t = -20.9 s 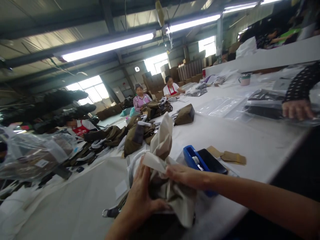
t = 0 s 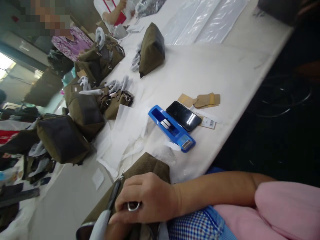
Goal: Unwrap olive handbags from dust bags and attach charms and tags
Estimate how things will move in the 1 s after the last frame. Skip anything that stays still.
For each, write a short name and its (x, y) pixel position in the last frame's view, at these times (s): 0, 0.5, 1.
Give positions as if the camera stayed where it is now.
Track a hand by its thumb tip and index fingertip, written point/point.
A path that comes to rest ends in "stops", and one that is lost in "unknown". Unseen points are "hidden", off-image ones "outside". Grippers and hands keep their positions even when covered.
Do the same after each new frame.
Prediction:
olive handbag with white-wrapped handles: (133, 197) (141, 184) outside
right hand: (104, 227)/(121, 212) (108, 206)/(121, 196) (133, 203)/(129, 204)

